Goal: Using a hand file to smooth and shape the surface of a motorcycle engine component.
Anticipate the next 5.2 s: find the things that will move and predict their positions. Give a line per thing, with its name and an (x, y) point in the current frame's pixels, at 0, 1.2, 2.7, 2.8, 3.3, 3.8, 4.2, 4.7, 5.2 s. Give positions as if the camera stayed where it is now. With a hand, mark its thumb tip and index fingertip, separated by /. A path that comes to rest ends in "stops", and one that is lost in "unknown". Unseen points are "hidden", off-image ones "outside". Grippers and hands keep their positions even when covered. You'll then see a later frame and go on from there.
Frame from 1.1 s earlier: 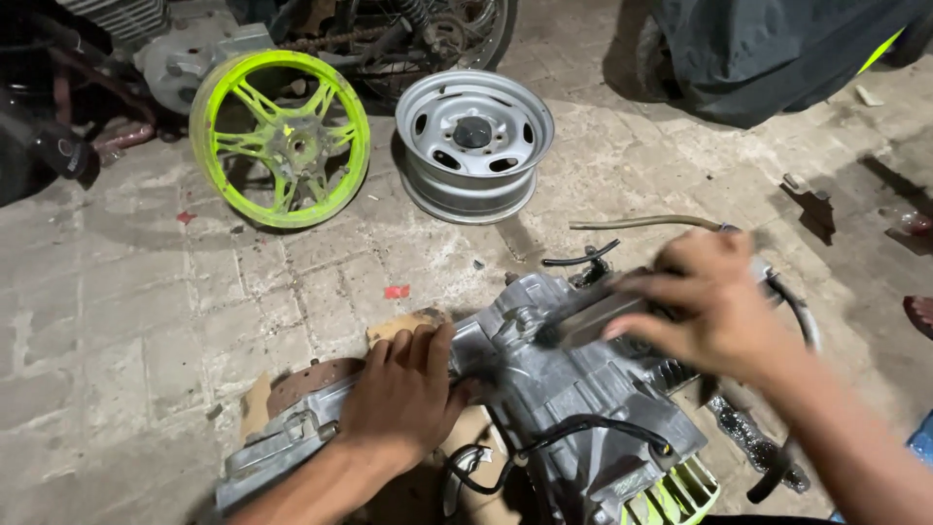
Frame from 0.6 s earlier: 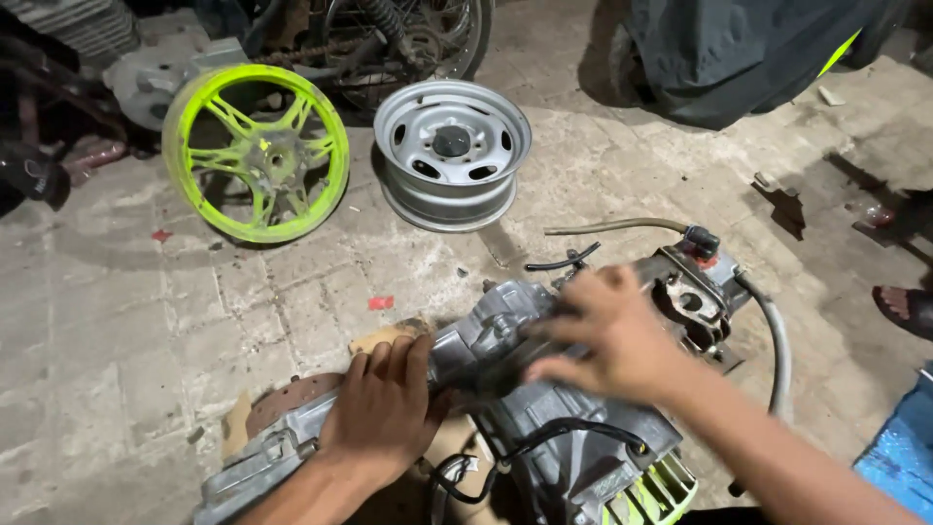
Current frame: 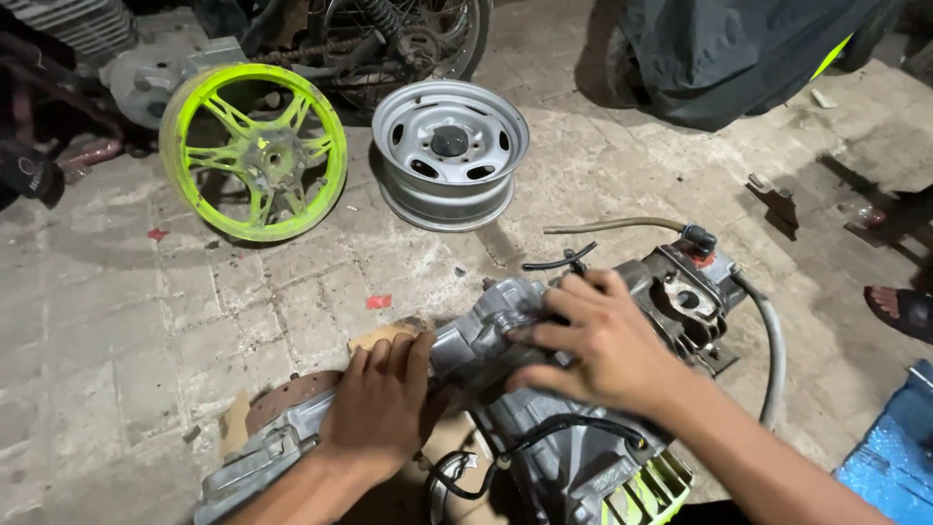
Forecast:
wooden-handled wire brush: (536, 344) (516, 351) (577, 301) (585, 289) (587, 288) (573, 298) (557, 327) (550, 335) (553, 341)
left hand: (435, 398)/(419, 334) (434, 386)/(422, 320) (445, 402)/(427, 328) (448, 397)/(428, 326) (449, 397)/(435, 331) (447, 395)/(433, 327) (454, 393)/(435, 326) stops
right hand: (516, 378)/(522, 335) (499, 381)/(500, 342) (554, 361)/(547, 305) (569, 339)/(568, 285) (566, 351)/(569, 295) (563, 351)/(569, 299) (541, 384)/(558, 329) (538, 392)/(540, 329) (541, 394)/(546, 333)

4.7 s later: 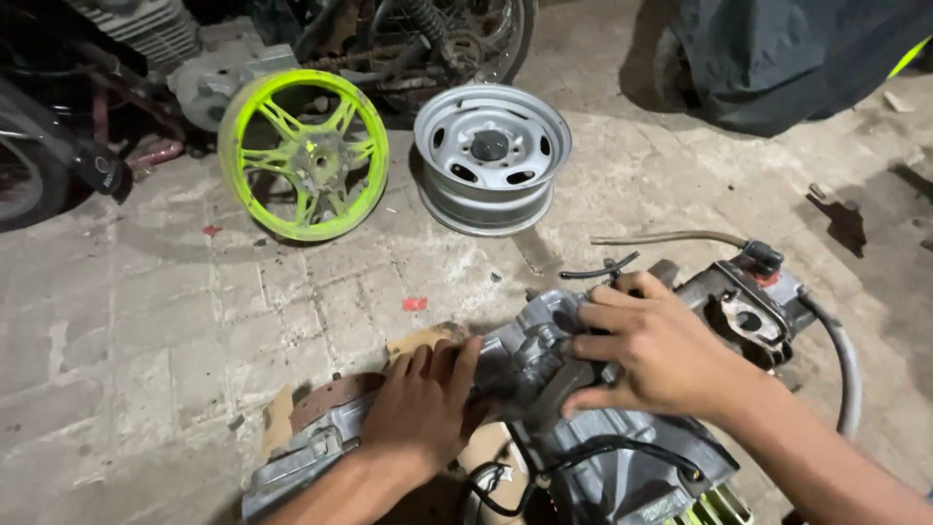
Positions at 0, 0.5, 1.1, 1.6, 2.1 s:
wooden-handled wire brush: (592, 353) (595, 360) (600, 341) (563, 370) (587, 345)
right hand: (577, 414)/(581, 345) (581, 417)/(587, 350) (575, 401)/(590, 347) (545, 424)/(557, 366) (562, 393)/(574, 336)

